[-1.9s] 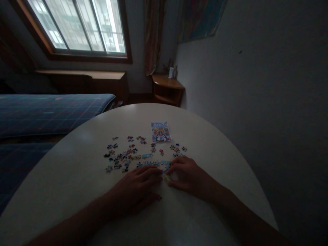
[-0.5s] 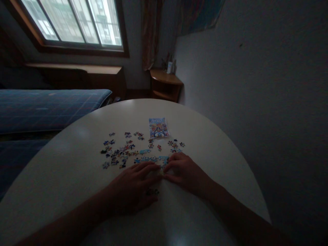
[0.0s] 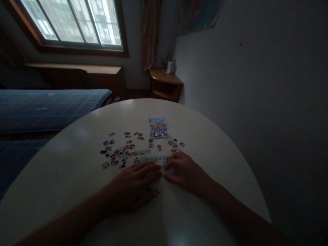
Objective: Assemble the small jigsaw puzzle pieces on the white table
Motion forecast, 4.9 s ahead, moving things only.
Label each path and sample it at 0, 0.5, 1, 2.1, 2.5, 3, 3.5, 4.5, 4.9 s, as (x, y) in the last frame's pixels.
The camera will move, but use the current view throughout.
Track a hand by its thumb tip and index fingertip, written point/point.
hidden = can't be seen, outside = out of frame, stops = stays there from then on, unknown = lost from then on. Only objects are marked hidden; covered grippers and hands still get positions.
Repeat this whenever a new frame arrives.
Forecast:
left hand: (153, 191)/(163, 176) (153, 191)/(163, 176) (153, 191)/(164, 175) (154, 190)/(165, 173) (155, 188)/(163, 174) (154, 188)/(163, 173) (156, 189)/(163, 173) (135, 154)/(139, 152) (132, 151)/(134, 152)
right hand: (166, 176)/(164, 170) (164, 175)/(163, 171) (165, 174)/(164, 170) (169, 177)/(167, 175) (174, 176)/(176, 177) (170, 177)/(166, 172) (164, 173)/(163, 171) stops

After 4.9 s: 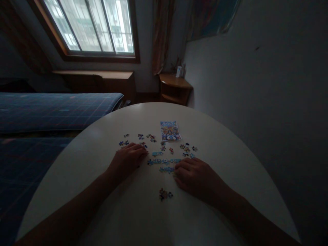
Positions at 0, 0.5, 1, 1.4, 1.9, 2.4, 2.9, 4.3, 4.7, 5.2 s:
pale blue and purple puzzle piece: hidden hidden hidden hidden hidden (133, 148) (135, 150) (172, 165) stops
left hand: (145, 153)/(147, 154) (139, 153)/(142, 154) (138, 142)/(139, 143) (137, 137)/(138, 137) (132, 146)/(132, 145) (132, 149)/(133, 148) (133, 150)/(135, 148) (171, 165)/(174, 167) (172, 169)/(171, 167) (170, 169)/(169, 167)
right hand: (178, 176)/(177, 176) (179, 176)/(179, 177) (178, 175)/(177, 175) (178, 175)/(177, 175) (179, 174)/(178, 176) (178, 174)/(178, 175) (179, 175)/(178, 175) (173, 170)/(169, 162) (174, 171)/(172, 164) (174, 172)/(171, 164)

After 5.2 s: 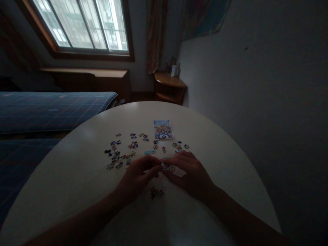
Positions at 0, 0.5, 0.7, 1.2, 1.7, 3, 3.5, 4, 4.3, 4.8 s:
yellow-green puzzle piece: hidden hidden hidden hidden hidden hidden hidden (177, 189) (173, 186) (191, 166)
pale blue and purple puzzle piece: (162, 165) (160, 162) (159, 162) (159, 165) (160, 166) (161, 166) (160, 166) (160, 167) (156, 166) (156, 166)
left hand: (161, 167)/(161, 165) (153, 164)/(158, 164) (152, 164)/(157, 165) (153, 166)/(157, 166) (154, 166)/(158, 166) (155, 166)/(159, 167) (154, 166)/(158, 166) (154, 166)/(158, 166) (144, 162)/(148, 162) (130, 150)/(132, 150)
right hand: (164, 170)/(162, 162) (166, 179)/(161, 165) (166, 176)/(163, 169) (169, 175)/(165, 170) (167, 174)/(169, 173) (168, 174)/(169, 175) (170, 180)/(167, 175) (182, 187)/(186, 189) (176, 188)/(176, 191) (192, 165)/(193, 168)

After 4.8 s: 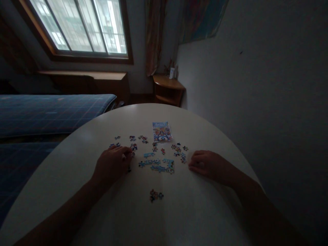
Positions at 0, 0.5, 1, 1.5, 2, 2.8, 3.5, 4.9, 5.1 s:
bright blue puzzle piece with dark spots: (142, 165) (142, 165) (140, 168) (139, 170) (142, 168) (152, 166) (146, 164) (141, 165) (141, 165)
left hand: (130, 153)/(131, 153) (139, 167)/(140, 166) (136, 169)/(139, 167) (136, 171)/(138, 169) (139, 169)/(142, 169) (147, 165)/(149, 165) (141, 165)/(145, 163) (142, 155)/(147, 143) (140, 155)/(145, 147)
right hand: (191, 167)/(192, 170) (170, 172)/(166, 157) (171, 172)/(165, 163) (171, 172)/(164, 164) (170, 172)/(164, 163) (153, 169)/(152, 163) (158, 171)/(155, 164) (161, 171)/(156, 169) (163, 169)/(158, 166)

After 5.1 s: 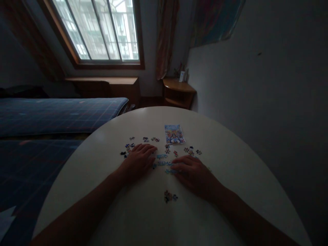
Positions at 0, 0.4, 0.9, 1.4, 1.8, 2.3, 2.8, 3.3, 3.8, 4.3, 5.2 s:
dark blue multicolored puzzle piece: (146, 141) (146, 141) (145, 142) (143, 143) (142, 143) (144, 144) (167, 153) (174, 166) (176, 169) (177, 171) (179, 175)
left hand: (153, 157)/(158, 149) (145, 152)/(146, 143) (142, 147)/(144, 143) (140, 143)/(141, 144) (142, 144)/(144, 142) (142, 145)/(143, 145) (166, 156)/(166, 157) (176, 172)/(172, 166) (174, 171)/(172, 173) (171, 169)/(173, 167) (173, 186)/(181, 180)
right hand: (176, 172)/(171, 168) (190, 157)/(185, 149) (192, 157)/(185, 151) (193, 157)/(186, 151) (192, 157)/(186, 151) (191, 158)/(186, 151) (187, 157)/(184, 152) (178, 169)/(173, 163) (179, 169)/(173, 168) (178, 175)/(174, 166) (181, 181)/(181, 175)

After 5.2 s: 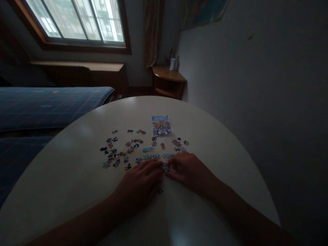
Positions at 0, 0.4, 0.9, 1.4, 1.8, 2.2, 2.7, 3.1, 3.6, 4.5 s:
right hand: (168, 173)/(167, 167) (171, 174)/(168, 164) (173, 174)/(173, 166) (179, 165)/(176, 157) (183, 161)/(179, 154) (193, 159)/(193, 155) (193, 151)/(189, 149) (189, 150)/(184, 148) (191, 146)/(185, 143) (187, 144)/(185, 142)

